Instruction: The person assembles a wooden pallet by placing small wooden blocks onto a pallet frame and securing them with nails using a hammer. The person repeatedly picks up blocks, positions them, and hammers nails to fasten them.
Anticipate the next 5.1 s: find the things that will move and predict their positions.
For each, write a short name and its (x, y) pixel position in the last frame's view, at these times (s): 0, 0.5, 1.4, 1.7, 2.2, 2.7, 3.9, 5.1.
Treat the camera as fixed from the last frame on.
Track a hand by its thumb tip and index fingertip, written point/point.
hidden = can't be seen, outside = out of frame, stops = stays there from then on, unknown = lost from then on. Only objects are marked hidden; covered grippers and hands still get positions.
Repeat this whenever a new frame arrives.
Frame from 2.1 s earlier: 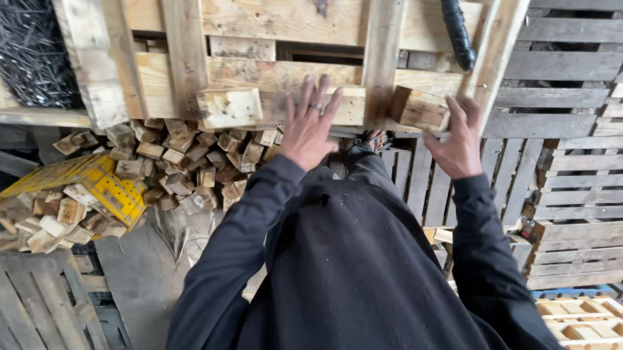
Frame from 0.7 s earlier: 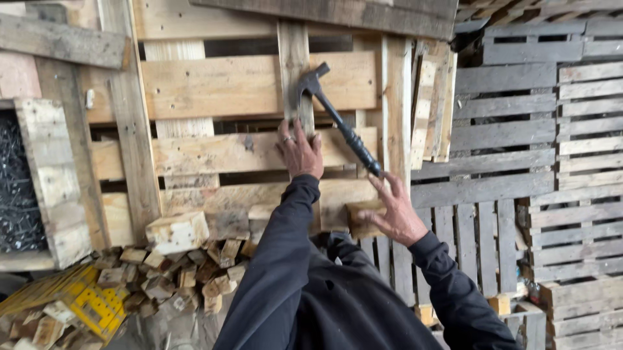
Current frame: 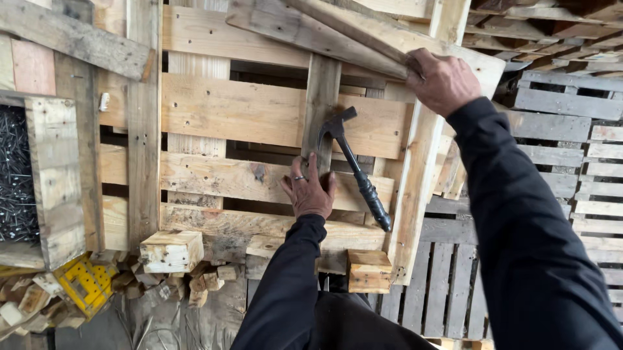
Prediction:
weathered gray wooden plank: (385, 34) (397, 185) (265, 260) (271, 265) (273, 267) (272, 265) (269, 247) (269, 247)
left hand: (333, 175)/(311, 152) (344, 162)/(325, 141) (272, 292)/(289, 250) (311, 307)/(318, 252) (349, 294)/(362, 256) (348, 292)/(366, 256) (331, 302)/(332, 288) (13, 211)/outside
right hand: (412, 80)/(416, 61) (400, 226)/(396, 205) (378, 276)/(382, 268) (378, 294)/(385, 273) (354, 285)/(368, 257) (358, 281)/(369, 253) (343, 293)/(344, 289) (67, 183)/(46, 170)

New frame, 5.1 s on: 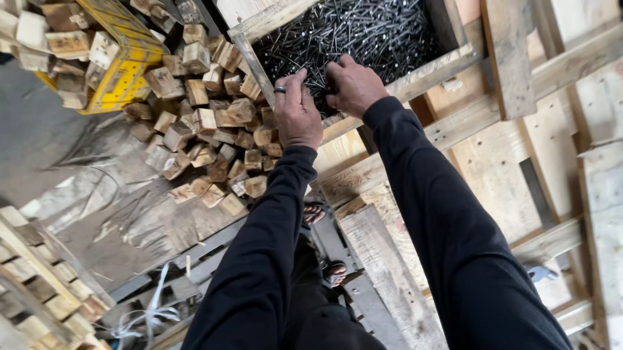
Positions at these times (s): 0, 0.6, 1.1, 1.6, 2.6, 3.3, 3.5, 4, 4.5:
claw hammer with black handle: (541, 278) (541, 278) (541, 278) (541, 278) (541, 278) (515, 323) outside outside outside
handful of steel nails: hidden hidden (314, 84) (312, 91) (458, 306) outside outside (423, 341) outside
left hand: (303, 86)/(303, 69) (348, 48)/(345, 32) (292, 38)/(310, 68) (304, 62)/(320, 63) (477, 281)/(477, 288) outside outside outside/(423, 344) outside
right hand: (329, 98)/(331, 73) (345, 72)/(345, 73) (352, 72)/(353, 63) (354, 73)/(361, 80) (490, 319)/(479, 313) (465, 310)/(494, 315) outside/(480, 349) outside outside

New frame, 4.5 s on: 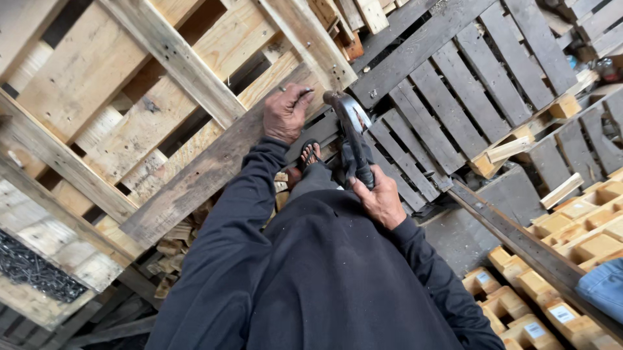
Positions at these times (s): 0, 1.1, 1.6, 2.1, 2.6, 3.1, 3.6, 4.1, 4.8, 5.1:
claw hammer with black handle: (355, 144) (426, 102) (469, 76) (425, 75) (361, 140) (333, 101) (282, 73) (326, 126) (345, 136) (352, 131)
handful of steel nails: (304, 93) (275, 77) (278, 76) (276, 73) (271, 70) (271, 90) (270, 108) (270, 125) (267, 102) (279, 94)
left hand: (311, 93)/(309, 89) (278, 67)/(279, 64) (280, 63)/(279, 57) (277, 63)/(271, 54) (276, 55)/(270, 49) (309, 126)/(289, 110) (301, 112)/(284, 103) (263, 109)/(265, 106) (280, 92)/(281, 96) (293, 82)/(287, 75)
right hand: (353, 181)/(360, 174) (418, 170)/(411, 164) (450, 166)/(438, 165) (427, 152)/(417, 155) (366, 164)/(372, 172) (349, 131)/(358, 137) (330, 102)/(344, 107) (346, 151)/(356, 157) (361, 161)/(369, 167) (367, 156)/(376, 160)

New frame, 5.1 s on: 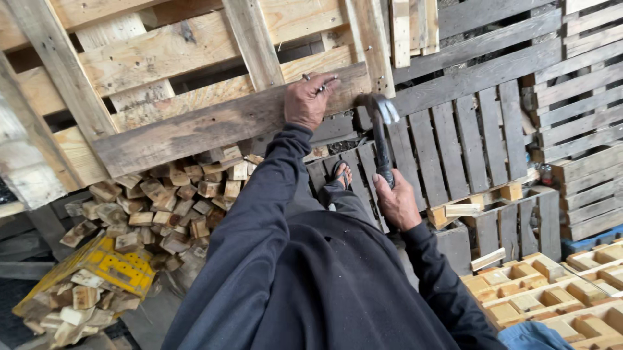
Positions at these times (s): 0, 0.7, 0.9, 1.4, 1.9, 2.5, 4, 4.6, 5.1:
claw hammer with black handle: (382, 148) (378, 138) (447, 107) (407, 108) (402, 113) (356, 129) (334, 181) (335, 182) (321, 188)
handful of steel nails: (320, 88) (284, 76) (285, 72) (290, 68) (291, 63) hidden hidden hidden hidden
left hand: (338, 84)/(335, 76) (292, 65)/(295, 62) (288, 63)/(291, 62) (291, 60)/(292, 58) (293, 53)/(292, 51) (266, 140)/(275, 136) (239, 135)/(202, 94) stops
right hand: (374, 175)/(378, 182) (377, 159)/(386, 159) (432, 164)/(427, 164) (409, 155)/(407, 156) (388, 147)/(391, 157) (356, 162)/(364, 167) (340, 207)/(347, 206) (340, 208)/(348, 207) (328, 210)/(340, 206)

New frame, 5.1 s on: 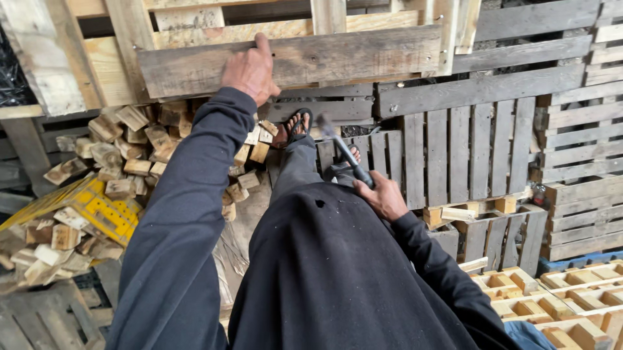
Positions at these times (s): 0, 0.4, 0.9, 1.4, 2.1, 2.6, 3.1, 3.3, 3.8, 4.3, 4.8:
claw hammer with black handle: (350, 160) (343, 157) (374, 117) (361, 111) (365, 121) (369, 101) (384, 85) (518, 125) (565, 126) (590, 130) (449, 102)
handful of steel nails: hidden hidden (289, 136) (301, 121) (287, 61) (302, 60) (285, 45) hidden hidden hidden (271, 21)
left hand: (282, 90)/(256, 36) (253, 58)/(250, 60) (276, 110)/(283, 111) (295, 101)/(298, 104) (308, 56)/(305, 48) (319, 58)/(314, 51) (295, 36)/(293, 21) (271, 21)/(264, 0) (272, 21)/(267, 13) (273, 15)/(262, 10) (270, 14)/(258, 11)
right hand: (356, 183)/(365, 182) (352, 183)/(359, 183) (371, 147)/(371, 153) (361, 141)/(362, 148) (363, 145)/(364, 154) (362, 136)/(364, 140) (379, 127)/(377, 130) (404, 140)/(391, 128) (443, 131)/(423, 107) (450, 113)/(443, 102) (388, 124)/(389, 114)

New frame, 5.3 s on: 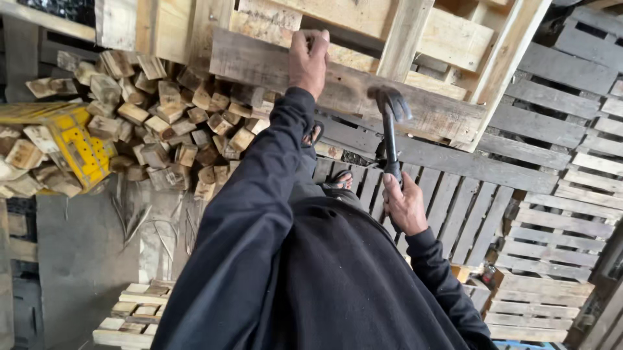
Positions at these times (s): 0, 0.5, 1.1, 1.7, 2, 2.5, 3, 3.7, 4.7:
claw hammer with black handle: (391, 146) (370, 151) (371, 158) (376, 163) (391, 160) (506, 142) (562, 187) (377, 134) (350, 112)
handful of steel nails: (330, 85) (322, 119) (319, 90) (331, 101) (326, 91) (313, 39) (311, 35) hidden hidden
left hand: (324, 37)/(321, 45) (324, 94)/(329, 97) (336, 94)/(335, 94) (343, 107)/(345, 100) (335, 86)/(339, 82) (317, 34)/(316, 26) (319, 31)/(314, 25) (318, 21)/(315, 8) (246, 52)/(244, 47)
right hand: (387, 178)/(386, 185) (366, 171)/(367, 176) (364, 183)/(364, 190) (365, 185)/(368, 189) (379, 191)/(379, 191) (437, 185)/(423, 176) (473, 198)/(459, 168) (376, 161)/(374, 170) (357, 135)/(363, 140)

